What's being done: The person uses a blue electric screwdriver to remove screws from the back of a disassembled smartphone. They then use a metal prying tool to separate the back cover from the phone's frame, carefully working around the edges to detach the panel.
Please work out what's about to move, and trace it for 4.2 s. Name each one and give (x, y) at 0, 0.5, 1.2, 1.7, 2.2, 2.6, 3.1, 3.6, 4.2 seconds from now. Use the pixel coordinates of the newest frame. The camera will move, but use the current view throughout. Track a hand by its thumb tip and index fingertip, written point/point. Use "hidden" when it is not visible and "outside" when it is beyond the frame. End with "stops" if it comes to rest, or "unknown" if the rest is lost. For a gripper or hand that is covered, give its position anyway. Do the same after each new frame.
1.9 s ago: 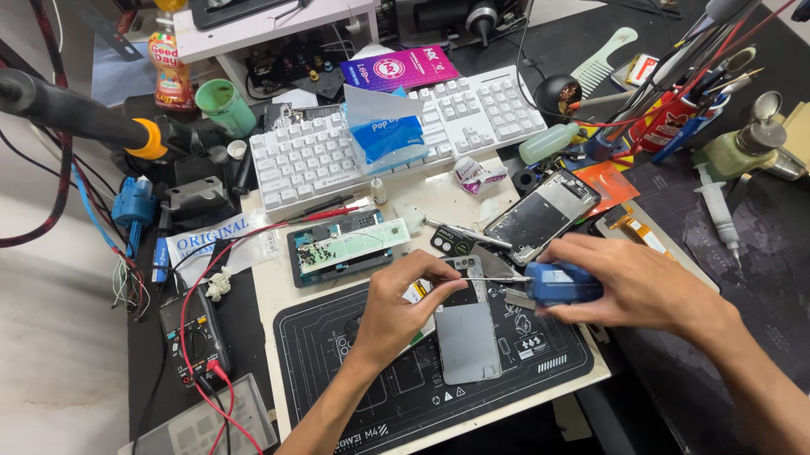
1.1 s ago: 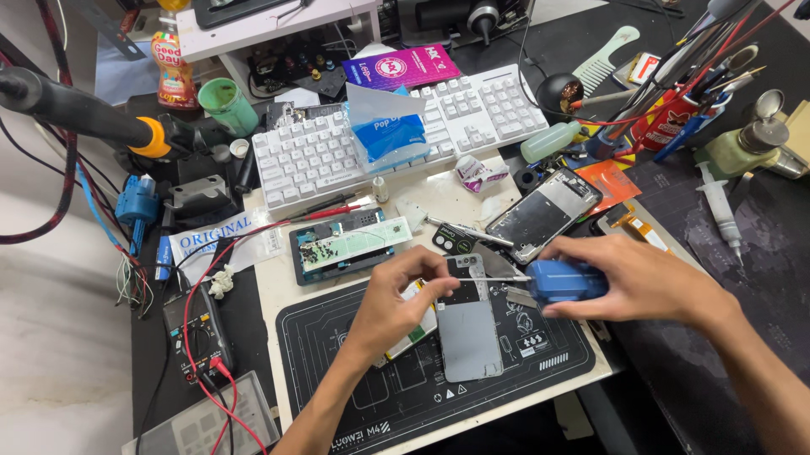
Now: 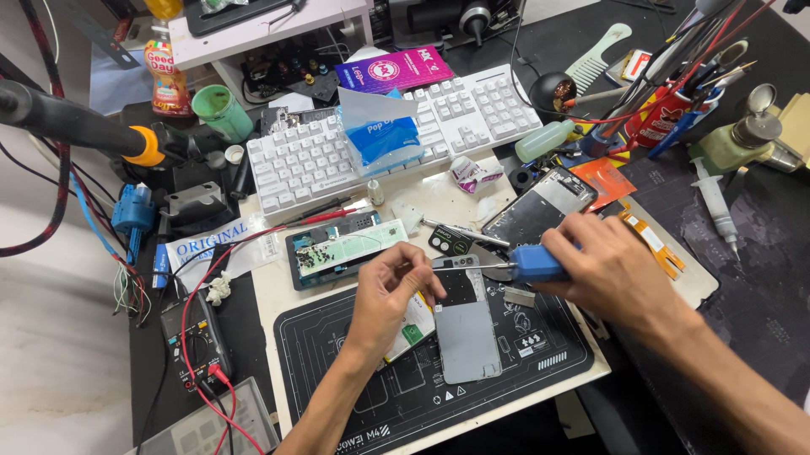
blue electric screwdriver: (544, 263) (556, 265) (575, 297) (596, 306) (591, 295) (608, 254) (634, 258) (654, 240) (657, 238)
left hand: (433, 267)/(429, 276) (418, 267)/(416, 277) (456, 300)/(453, 292) (452, 305)/(457, 298) (450, 303)/(455, 299) (438, 295)/(441, 291) (454, 280)/(463, 274) (545, 280)/(535, 276) (569, 277)/(559, 271)
right hand: (537, 286)/(549, 245) (552, 284)/(559, 245) (556, 322)/(543, 294) (573, 317)/(559, 316) (567, 326)/(549, 294) (602, 292)/(578, 251) (610, 292)/(605, 246) (622, 274)/(625, 229) (626, 269)/(625, 219)

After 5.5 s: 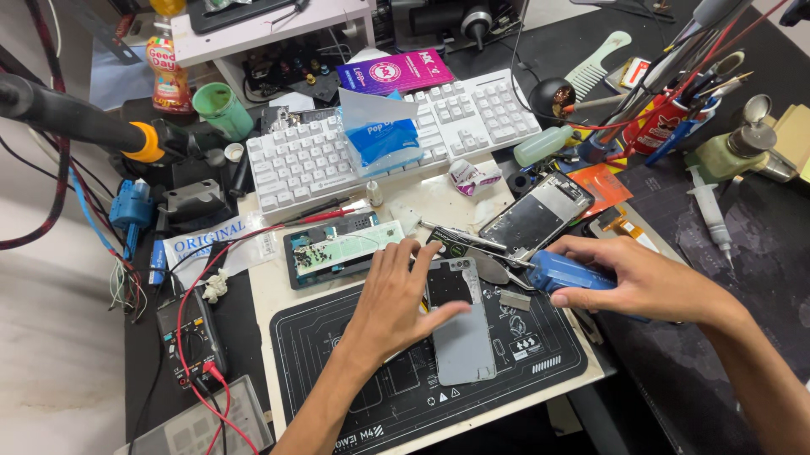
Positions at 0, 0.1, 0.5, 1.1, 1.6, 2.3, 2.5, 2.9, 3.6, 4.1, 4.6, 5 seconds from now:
blue electric screwdriver: (573, 276) (576, 275) (576, 278) (573, 263) (550, 280) (551, 272) (551, 273) (559, 246) (540, 203) (558, 265) (551, 274) (547, 281)
grey phone back cover: (461, 321) (462, 320) (467, 324) (441, 288) (402, 273) (397, 271) (397, 274) (396, 277) (391, 279) (391, 279) (399, 286) (400, 286)
left hand: (468, 308)/(435, 245) (473, 324)/(434, 252) (475, 338)/(433, 262) (447, 286)/(410, 216) (410, 260)/(396, 210) (412, 256)/(417, 240) (409, 252)/(417, 241) (408, 253)/(416, 243) (408, 256)/(416, 243) (404, 251)/(416, 244) (418, 261)/(423, 255) (420, 261)/(425, 257)
right hand: (548, 304)/(538, 271) (547, 304)/(537, 271) (547, 305)/(539, 269) (556, 272)/(541, 245) (528, 307)/(525, 252) (530, 299)/(525, 243) (529, 299)/(525, 242) (533, 270)/(535, 217) (513, 230)/(523, 182) (539, 290)/(537, 242) (532, 301)/(526, 241) (531, 307)/(520, 247)

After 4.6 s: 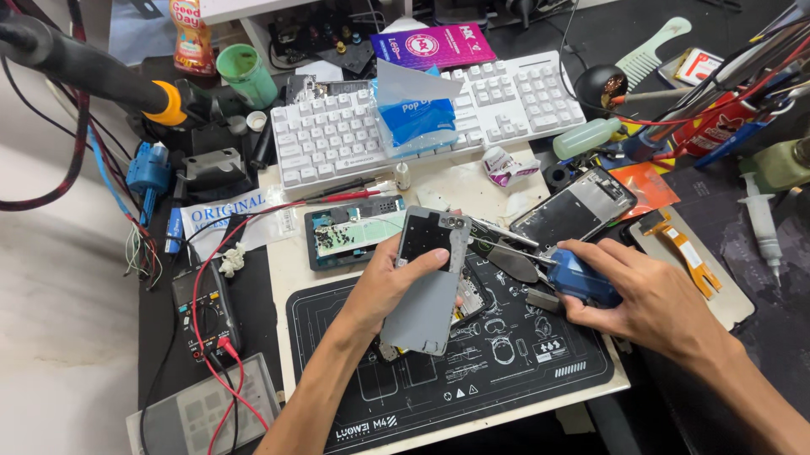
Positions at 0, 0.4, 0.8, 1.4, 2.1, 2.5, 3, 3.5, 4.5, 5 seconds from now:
blue electric screwdriver: (585, 279) (579, 285) (585, 278) (588, 278) (580, 281) (578, 285) (576, 290) (579, 292) (572, 297) (566, 307)
right hand: (561, 306)/(560, 242) (559, 311)/(552, 248) (560, 307)/(562, 242) (564, 305)/(563, 241) (557, 311)/(553, 248) (556, 312)/(552, 249) (553, 317)/(550, 255) (557, 319)/(552, 255) (551, 322)/(546, 261) (554, 329)/(540, 271)

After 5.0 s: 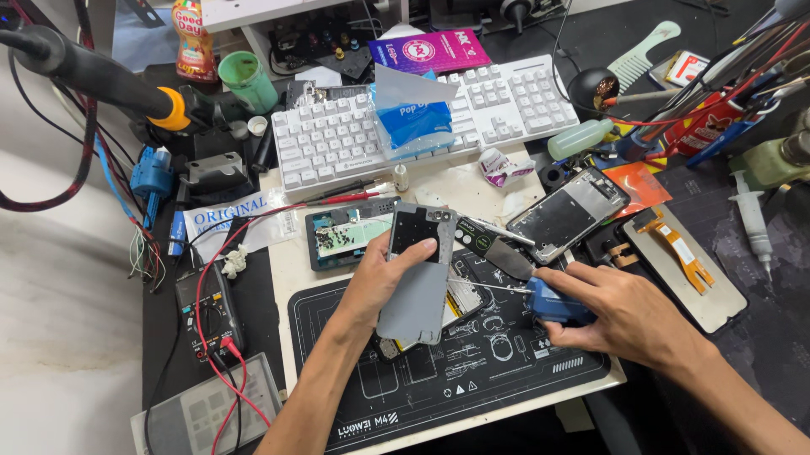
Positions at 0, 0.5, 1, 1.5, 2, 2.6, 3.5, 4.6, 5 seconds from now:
blue electric screwdriver: (562, 303) (568, 288) (569, 288) (568, 292) (566, 295) (568, 298) (566, 298) (568, 295) (561, 300)
left hand: (431, 245)/(436, 244) (431, 243)/(435, 243) (435, 247)/(438, 247) (434, 247)/(439, 246) (434, 247)/(439, 244) (434, 248)/(438, 245) (433, 246)/(438, 244) (436, 248)/(440, 247) (412, 231)/(414, 233)
right hand: (550, 325)/(535, 269) (548, 315)/(543, 252) (548, 317)/(541, 255) (548, 320)/(542, 254) (548, 321)/(543, 258) (548, 324)/(541, 263) (548, 326)/(540, 263) (549, 321)/(539, 262) (544, 324)/(541, 269)

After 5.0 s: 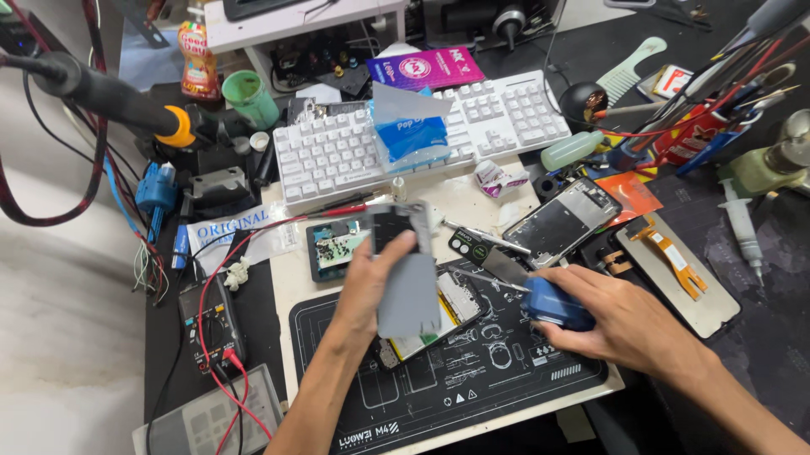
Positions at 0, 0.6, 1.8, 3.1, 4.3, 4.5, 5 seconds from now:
blue electric screwdriver: (558, 305) (528, 313) (528, 327) stops
grey phone back cover: (405, 269) (418, 261) (437, 269) (432, 269) (433, 270) (434, 273) (436, 277)
left hand: (411, 238)/(414, 241) (427, 245)/(423, 229) (444, 257)/(446, 234) (440, 260)/(443, 236) (440, 257)/(442, 232) (442, 260)/(446, 232) (446, 263)/(451, 236)
right hand: (542, 329)/(538, 275) (498, 330)/(519, 284) (550, 284)/(558, 279) (552, 307)/(553, 294) (490, 252)/(477, 230) (485, 254)/(476, 237) (490, 253)/(486, 242)

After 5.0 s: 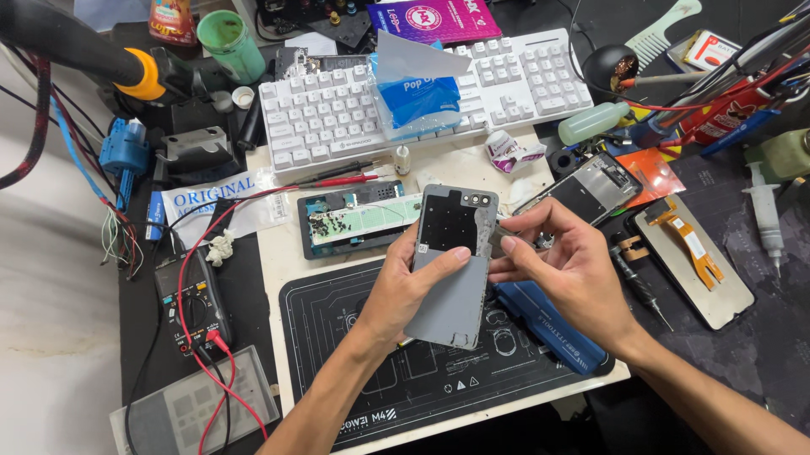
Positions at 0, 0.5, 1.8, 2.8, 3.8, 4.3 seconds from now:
small metal razor blade: (501, 236) (501, 240) (496, 243) (494, 248) (481, 259) (481, 265)
left hand: (464, 253)/(468, 222) (463, 254)/(465, 226) (461, 250)/(465, 225) (460, 247)/(463, 217) (450, 240)/(452, 214) (451, 240)/(452, 218)
right hand: (512, 244)/(508, 230) (510, 247)/(509, 235) (506, 248)/(504, 240) (503, 255)/(502, 247) (490, 264)/(487, 258) (488, 270)/(485, 265)

